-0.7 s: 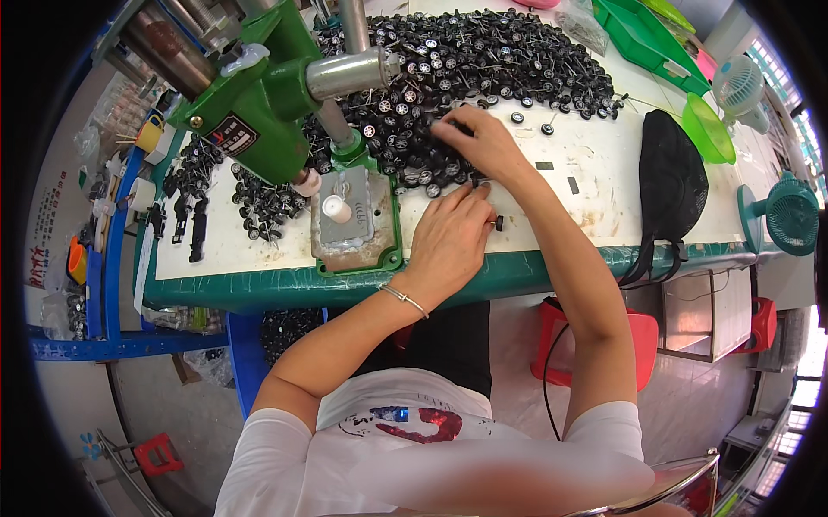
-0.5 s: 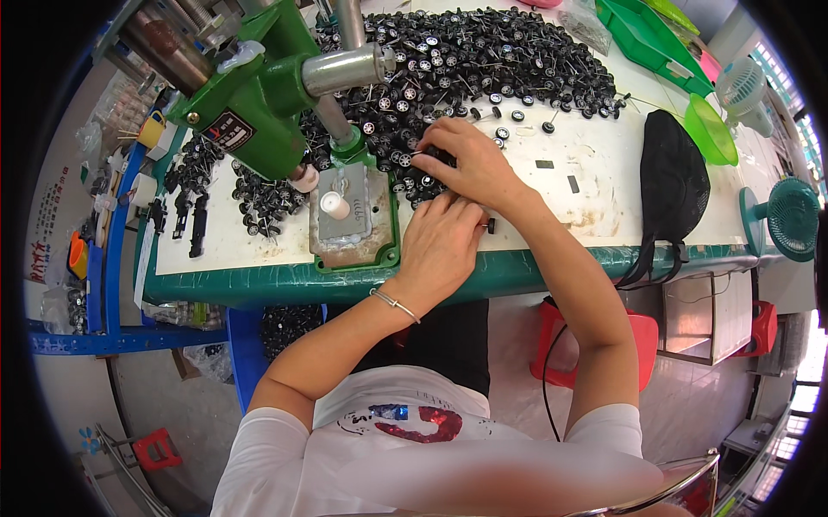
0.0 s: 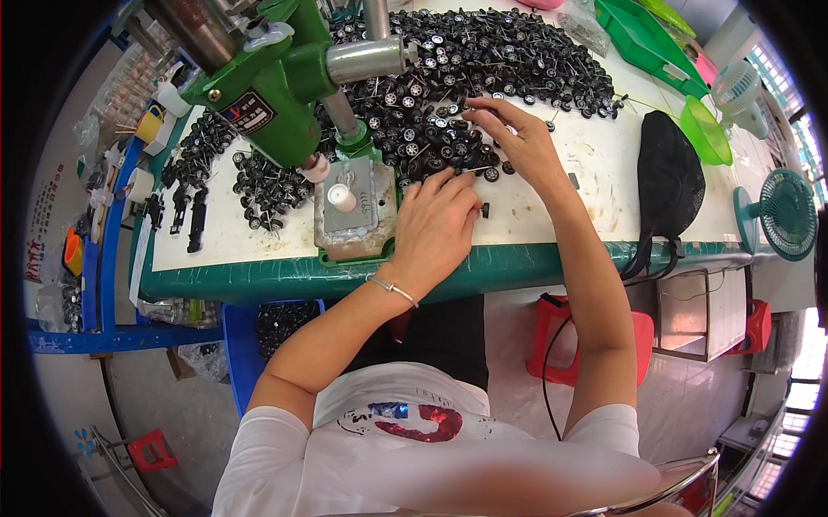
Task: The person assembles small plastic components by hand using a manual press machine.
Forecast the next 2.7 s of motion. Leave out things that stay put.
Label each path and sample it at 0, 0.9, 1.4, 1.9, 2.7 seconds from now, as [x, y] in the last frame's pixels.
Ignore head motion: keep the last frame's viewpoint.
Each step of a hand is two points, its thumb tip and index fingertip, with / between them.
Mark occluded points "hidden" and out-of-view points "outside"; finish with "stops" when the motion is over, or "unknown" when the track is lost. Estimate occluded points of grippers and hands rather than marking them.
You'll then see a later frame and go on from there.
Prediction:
black toy wheel with metal axle: [485, 209] [477, 268] hidden hidden [471, 282]
black toy wheel with metal axle: [463, 103] [515, 172] hidden hidden [440, 144]
left hand: [472, 213]/[473, 206] [465, 267]/[470, 260] [483, 255]/[489, 235] [479, 255]/[486, 242] [458, 281]/[461, 277]
right hand: [480, 116]/[473, 105] [510, 176]/[511, 158] [496, 175]/[483, 152] [505, 146]/[497, 129] [445, 146]/[438, 133]

